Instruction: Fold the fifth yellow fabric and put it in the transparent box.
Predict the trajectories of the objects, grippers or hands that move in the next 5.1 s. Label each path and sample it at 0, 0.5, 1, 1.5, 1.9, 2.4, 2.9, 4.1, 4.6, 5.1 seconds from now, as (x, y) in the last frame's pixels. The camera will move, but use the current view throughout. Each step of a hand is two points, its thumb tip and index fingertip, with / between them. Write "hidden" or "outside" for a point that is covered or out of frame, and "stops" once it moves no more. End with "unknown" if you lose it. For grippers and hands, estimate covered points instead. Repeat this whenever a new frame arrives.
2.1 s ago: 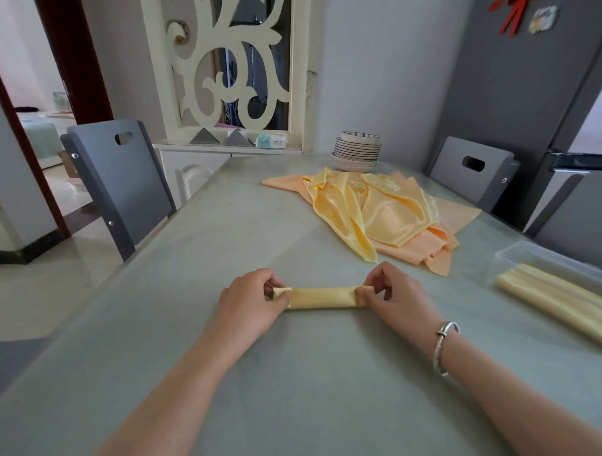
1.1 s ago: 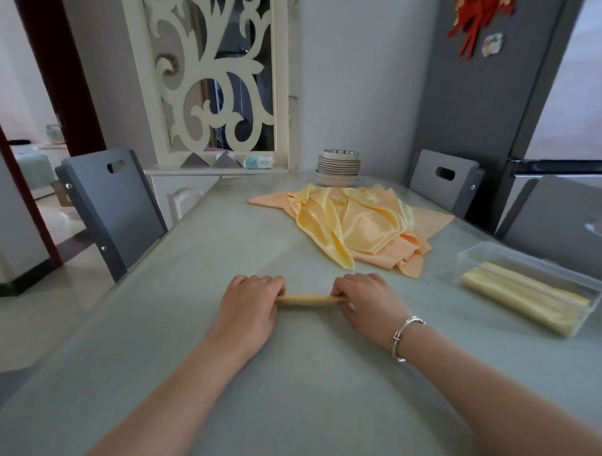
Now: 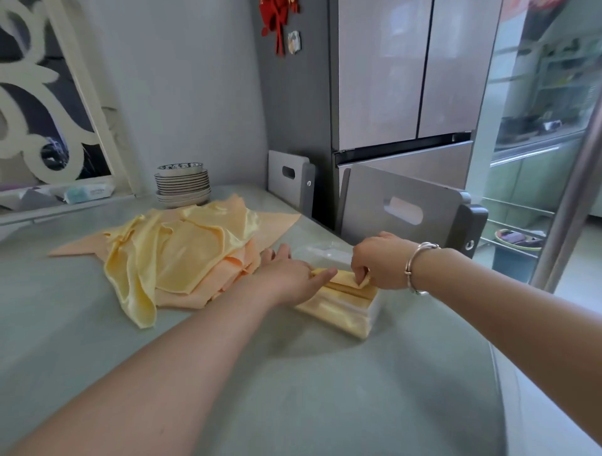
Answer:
yellow satin fabric: (133, 264) (133, 264) (133, 264) (127, 260) (87, 299) (93, 333) (97, 325) (84, 366) (32, 398) (31, 407)
left hand: (332, 269)/(312, 276) (322, 257)/(320, 256) (131, 301)/(144, 303) outside outside (32, 389)/(51, 380) (58, 368)/(72, 359) outside outside outside
right hand: (367, 271)/(354, 281) (368, 273)/(380, 282) (224, 273)/(229, 275) (133, 313)/(144, 317) (65, 358)/(36, 385) (76, 388)/(98, 363) (79, 411)/(60, 375) (80, 407)/(103, 371) (7, 444)/(48, 392) outside

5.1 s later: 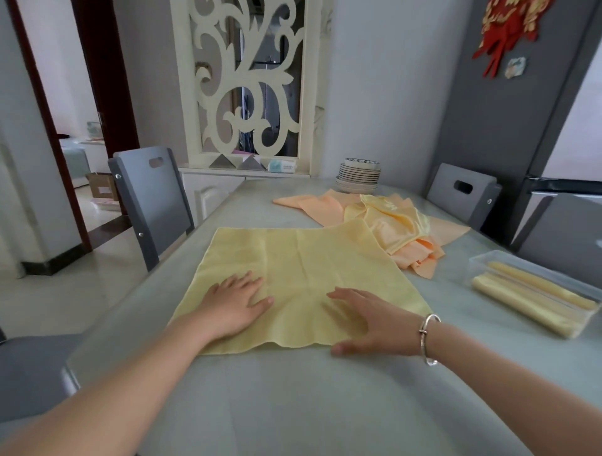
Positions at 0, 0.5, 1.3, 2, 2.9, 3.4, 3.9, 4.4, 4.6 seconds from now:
yellow satin fabric: (299, 284) (294, 282) (302, 286) (295, 276) (301, 276) (300, 275) (284, 282) (279, 280) (282, 285)
left hand: (272, 298)/(263, 275) (318, 340)/(316, 303) (234, 296)/(223, 301) (222, 271)/(214, 273) (295, 286)/(286, 264) (287, 268)/(281, 249) (255, 266)/(252, 253) (254, 257)/(246, 222) (250, 260)/(265, 232)
right hand: (330, 347)/(326, 289) (389, 313)/(370, 297) (376, 292)/(386, 294) (372, 267)/(376, 270) (347, 282)/(361, 279) (353, 268)/(362, 259) (311, 249)/(309, 239) (299, 246)/(294, 243) (310, 274)/(301, 266)

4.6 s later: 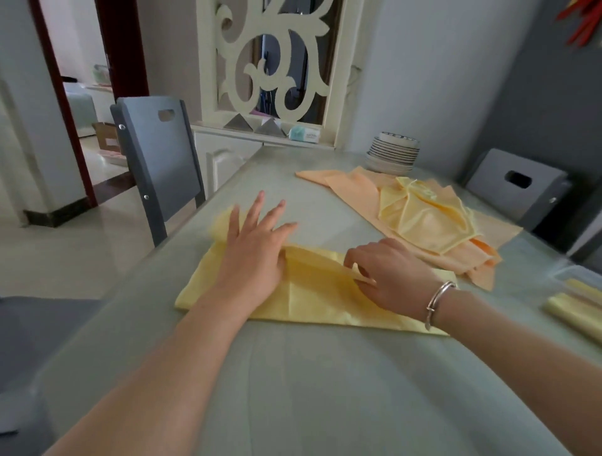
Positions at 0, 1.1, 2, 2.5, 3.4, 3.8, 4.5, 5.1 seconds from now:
yellow satin fabric: (315, 285) (339, 292) (338, 292) (338, 292) (298, 288) (297, 288) (291, 307) (350, 273)
left hand: (276, 248)/(299, 215) (205, 288)/(235, 263) (344, 319)/(349, 311) (339, 313)/(347, 312) (239, 226)/(257, 257) (249, 261)/(246, 248) (234, 253)/(232, 237) (345, 289)/(349, 285)
right hand: (352, 275)/(341, 263) (450, 327)/(439, 320) (461, 304)/(483, 330) (460, 302)/(469, 302) (283, 241)/(289, 222) (336, 239)/(335, 231) (333, 280)/(356, 286) (395, 281)/(416, 305)

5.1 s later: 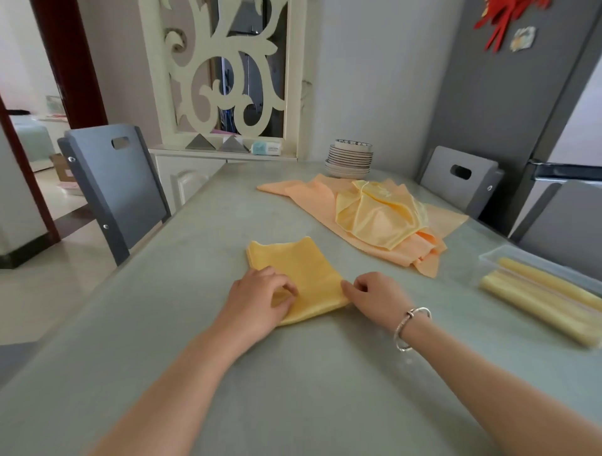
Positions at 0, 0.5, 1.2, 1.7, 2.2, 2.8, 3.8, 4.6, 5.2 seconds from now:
left hand: (296, 294)/(300, 289) (295, 299)/(295, 290) (273, 299)/(269, 300) (267, 289)/(259, 297) (269, 292)/(279, 292) (265, 292)/(266, 291) (268, 293)/(277, 287) (268, 280)/(263, 278) (271, 292)/(275, 282)
right hand: (342, 280)/(361, 299) (345, 308)/(333, 297) (341, 293)/(343, 296) (339, 288)/(344, 288) (340, 301)/(334, 300) (341, 290)/(335, 288) (339, 292)/(325, 284) (339, 284)/(336, 284) (337, 294)/(327, 284)

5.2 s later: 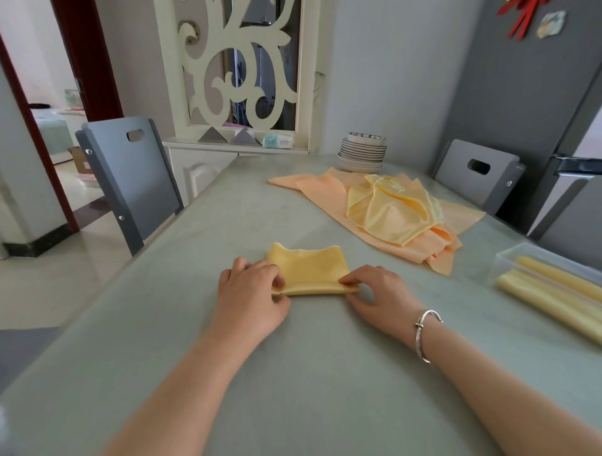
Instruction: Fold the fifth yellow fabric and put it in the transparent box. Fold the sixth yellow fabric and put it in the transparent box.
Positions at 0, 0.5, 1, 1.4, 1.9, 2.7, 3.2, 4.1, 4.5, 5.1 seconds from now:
yellow satin fabric: (309, 273) (312, 277) (310, 275) (312, 271) (316, 282) (317, 284) (316, 290) (407, 265) (552, 263) (556, 292)
left hand: (281, 285)/(286, 275) (275, 278)/(275, 276) (280, 273)/(271, 264) (277, 279)/(285, 268) (280, 270)/(272, 271) (282, 282)/(285, 277) (285, 279)/(286, 270) (380, 266)/(386, 256) (510, 246)/(520, 251) (564, 264)/(514, 283)
right hand: (347, 289)/(337, 278) (351, 285)/(348, 285) (346, 276)/(339, 269) (349, 282)/(336, 273) (350, 275)/(355, 272) (351, 282)/(348, 280) (354, 285)/(343, 277) (465, 277)/(460, 265) outside outside

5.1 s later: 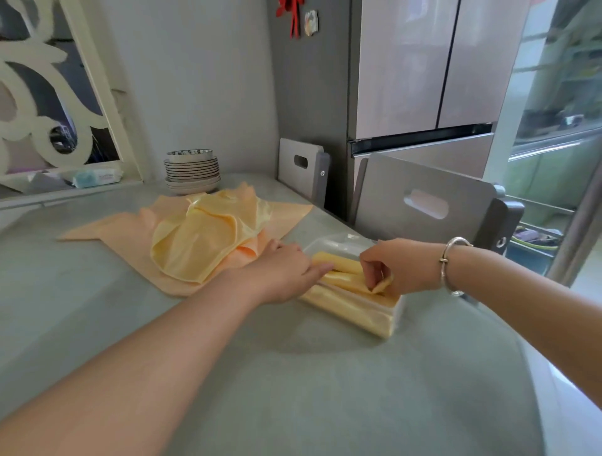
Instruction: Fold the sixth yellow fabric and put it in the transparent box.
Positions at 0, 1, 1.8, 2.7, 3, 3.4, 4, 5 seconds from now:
yellow satin fabric: (207, 233) (207, 233) (174, 255) outside outside (115, 408) (124, 400) (51, 381)
left hand: (331, 259)/(307, 288) (169, 288)/(181, 289) (47, 338)/(50, 307) unknown
right hand: (382, 285)/(371, 286) (260, 252)/(265, 262) (136, 314)/(127, 318) outside unknown

